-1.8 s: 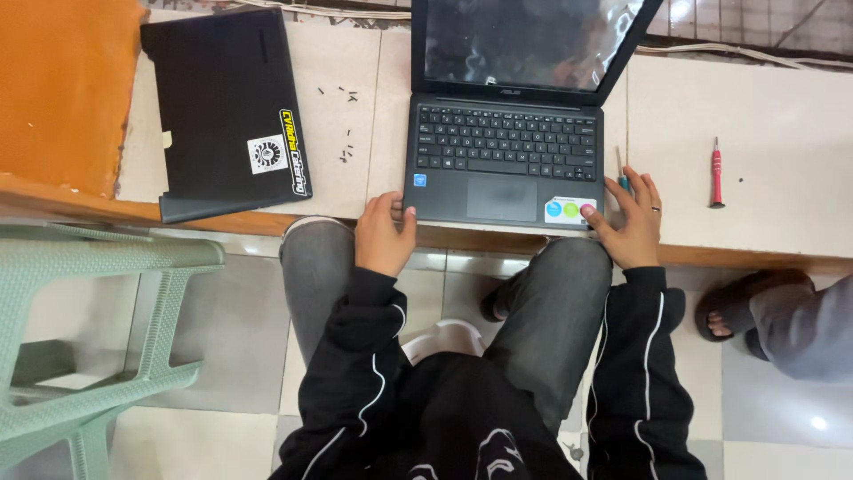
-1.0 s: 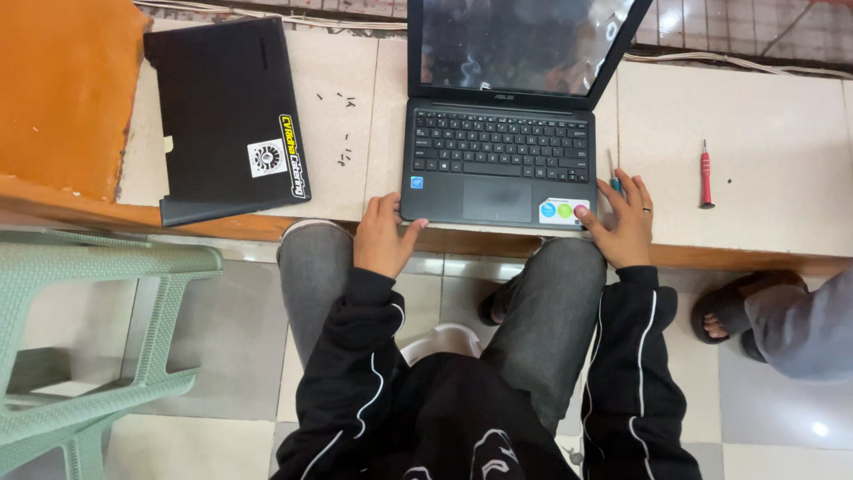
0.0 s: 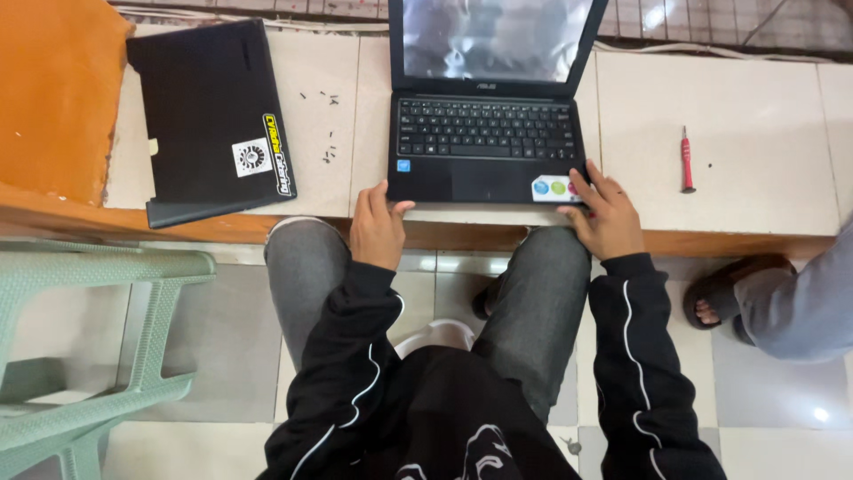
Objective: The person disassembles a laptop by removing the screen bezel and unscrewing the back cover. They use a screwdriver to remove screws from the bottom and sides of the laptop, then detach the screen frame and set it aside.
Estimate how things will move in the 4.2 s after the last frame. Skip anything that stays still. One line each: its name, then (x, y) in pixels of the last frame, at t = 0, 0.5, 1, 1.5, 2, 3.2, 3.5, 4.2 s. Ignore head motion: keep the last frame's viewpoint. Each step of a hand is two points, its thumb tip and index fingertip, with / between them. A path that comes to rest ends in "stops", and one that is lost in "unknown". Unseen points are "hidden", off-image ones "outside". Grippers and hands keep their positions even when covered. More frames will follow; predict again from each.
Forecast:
black ASUS laptop: (488, 100) (484, 97) (484, 76) (473, 75) (468, 71) (440, 73) (445, 75) (466, 73)
teal screwdriver with red cap: (595, 169) (595, 169) (595, 169) (595, 169) (529, 174) (492, 146) (491, 151) (480, 156)
left hand: (414, 205)/(386, 183) (402, 178)/(376, 159) (394, 133)/(386, 113) (406, 135)/(393, 115) (412, 131)/(397, 116) (401, 141)/(405, 132) (400, 144)/(402, 134) (394, 147)/(402, 139)
right hand: (559, 212)/(571, 173) (572, 189)/(583, 159) (602, 155)/(598, 136) (621, 127)/(620, 114) (519, 179)/(535, 166) (445, 127)/(455, 124) (442, 128)/(457, 127) (442, 141)/(456, 132)

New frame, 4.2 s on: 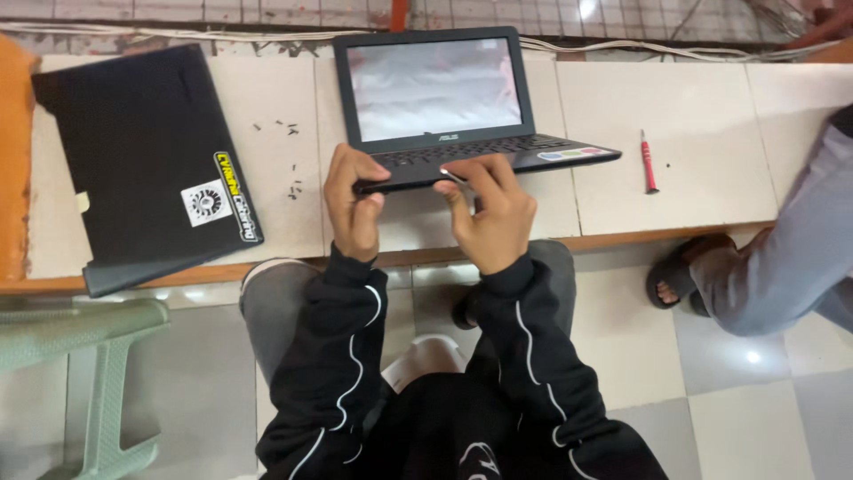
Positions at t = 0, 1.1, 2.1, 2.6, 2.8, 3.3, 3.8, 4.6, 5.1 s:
black ASUS laptop: (449, 112) (462, 116) (434, 129) (429, 131) (430, 133) (425, 134) (425, 139) (431, 143) (435, 142)
teal screwdriver with red cap: (467, 191) (490, 196) (395, 218) (381, 223) (376, 226) (366, 238) (381, 243) (410, 250) (465, 231)
left hand: (379, 193)/(385, 182) (383, 200)/(389, 180) (422, 205)/(412, 182) (421, 205)/(410, 186) (424, 210)/(414, 189) (423, 210)/(413, 191) (421, 218)/(414, 200) (420, 236)/(422, 210) (420, 239)/(420, 208)
right hand: (432, 184)/(444, 172) (442, 184)/(451, 177) (449, 194)/(438, 194) (452, 205)/(440, 205) (461, 204)/(443, 202) (471, 207)/(450, 204) (477, 219)/(466, 217) (478, 226)/(473, 229) (514, 212)/(507, 207)

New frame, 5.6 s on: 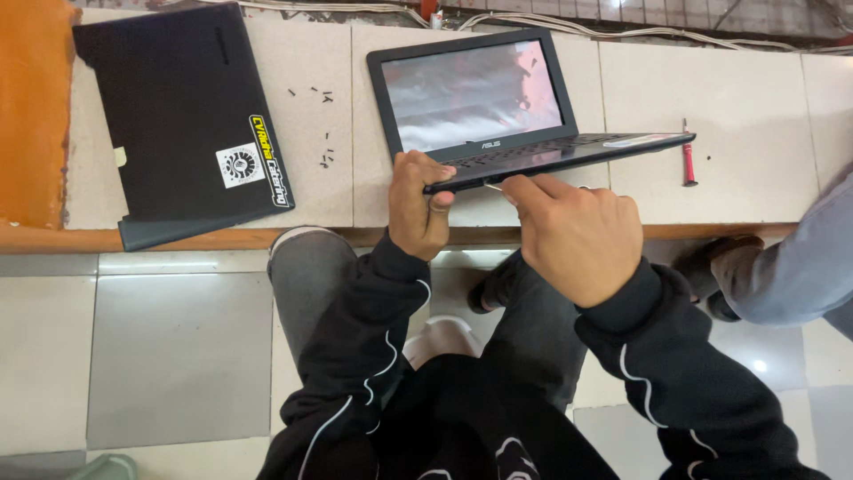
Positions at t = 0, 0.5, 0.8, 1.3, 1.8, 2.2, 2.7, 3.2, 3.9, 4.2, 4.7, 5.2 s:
black ASUS laptop: (488, 119) (490, 120) (479, 118) (476, 119) (469, 117) (469, 117) (484, 110) (484, 94) (467, 115) (469, 117) (480, 120) (516, 124)
teal screwdriver with red cap: (500, 189) (502, 193) (596, 182) (567, 200) (538, 194) (582, 177) (648, 164) (600, 140) (578, 138) (582, 142) (589, 187) (615, 184)
left hand: (447, 204)/(448, 183) (450, 211)/(452, 189) (423, 197)/(432, 175) (435, 201)/(442, 181) (436, 198)/(439, 182) (428, 194)/(435, 178) (382, 146)/(393, 136) (374, 11)/(362, 12) (395, 111)/(364, 96) (393, 119)/(369, 101) (388, 139)/(375, 143) (419, 160)/(416, 145)
right hand: (527, 202)/(515, 202) (530, 194)/(520, 207) (626, 205)/(609, 193) (530, 185)/(546, 144) (514, 187)/(517, 161) (554, 157)/(555, 143) (639, 145)/(628, 148) (584, 119)/(585, 115) (561, 126)/(568, 119) (565, 136)/(569, 125) (579, 156)/(574, 158) (637, 146)/(619, 161)

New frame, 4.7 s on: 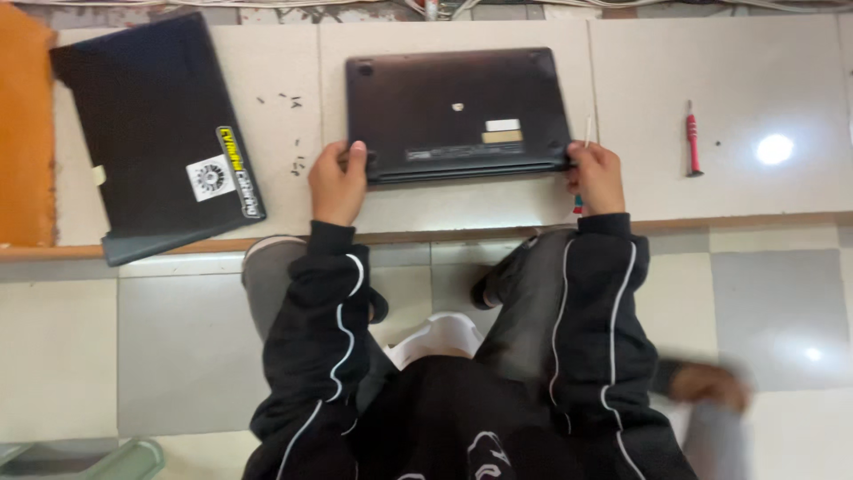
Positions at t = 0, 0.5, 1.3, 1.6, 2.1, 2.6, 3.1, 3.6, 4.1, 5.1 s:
black ASUS laptop: (458, 116) (483, 120) (479, 122) (474, 125) (473, 124) (477, 124) (477, 127) (478, 128) (473, 132) (471, 132)
teal screwdriver with red cap: (582, 180) (604, 178) (605, 176) (600, 178) (596, 178) (595, 186) (611, 160) (611, 165) (604, 170) (602, 168)
left hand: (360, 143)/(350, 146) (382, 167)/(382, 150) (392, 184)/(389, 158) (388, 186)/(389, 159) (390, 185)/(391, 159) (386, 184)/(389, 158) (387, 187)/(383, 164) (380, 188)/(381, 172) (375, 202)/(377, 183) (366, 212)/(374, 201)
right hand: (570, 147)/(566, 149) (626, 136)/(608, 152) (624, 138)/(611, 153) (621, 138)/(603, 153) (616, 137)/(601, 151) (608, 142)/(603, 161) (595, 157)/(595, 152) (593, 157)/(598, 151) (585, 165)/(594, 162) (581, 168)/(592, 160)

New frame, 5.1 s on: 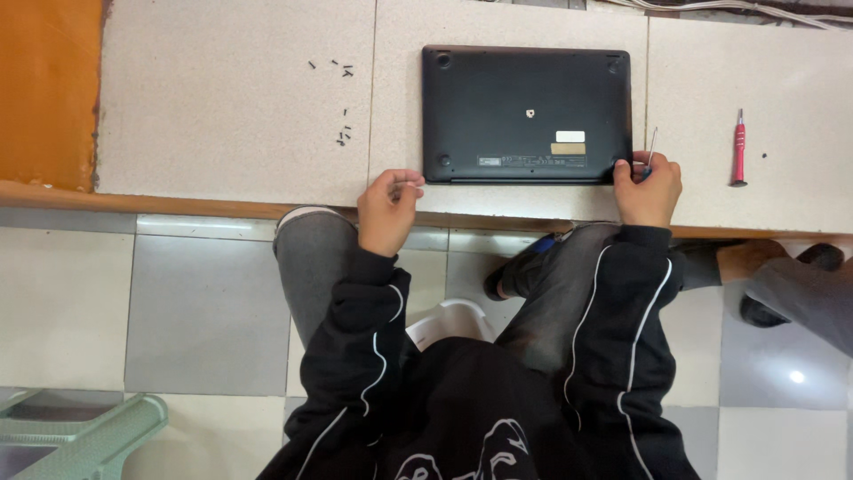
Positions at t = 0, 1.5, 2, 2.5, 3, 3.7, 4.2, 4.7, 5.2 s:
black ASUS laptop: (528, 116) (529, 148) (583, 158) (575, 178) (537, 126) (535, 137) (542, 137) (543, 68) (517, 64)
teal screwdriver with red cap: (646, 168) outside outside outside (780, 124) (700, 153) (698, 189) stops
left hand: (410, 187)/(419, 176) (375, 115)/(379, 147) (435, 113)/(406, 83) (421, 173)/(428, 139) (436, 32)/(417, 50) (507, 213)/(516, 153) (550, 91)/(516, 77) outside (427, 54)/(407, 62)
right hand: (624, 166)/(637, 159) (646, 202)/(671, 179) (699, 219)/(690, 191) (673, 254)/(669, 226) (664, 99)/(678, 79) (646, 167)/(668, 137) (599, 201)/(634, 155) (602, 200)/(642, 155) (606, 55)/(631, 66)

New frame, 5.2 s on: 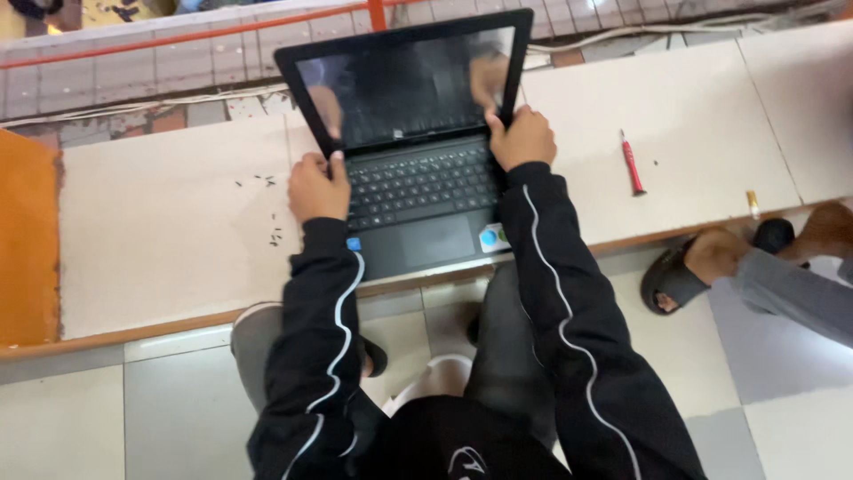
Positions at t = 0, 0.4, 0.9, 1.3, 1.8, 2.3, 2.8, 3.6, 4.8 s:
left hand: (338, 155)/(323, 164) (339, 151)/(321, 159) (349, 151)/(323, 150) (341, 153)/(320, 153) (338, 150)/(327, 157) (332, 143)/(332, 153) (328, 142)/(336, 155) (325, 144)/(334, 155) (300, 80)/(302, 109)
right hand: (492, 119)/(518, 121) (505, 121)/(523, 122) (502, 119)/(517, 119) (505, 125)/(525, 111) (512, 132)/(533, 113) (513, 126)/(531, 116) (518, 124)/(520, 126) (532, 113)/(522, 121) (535, 69)/(537, 79)

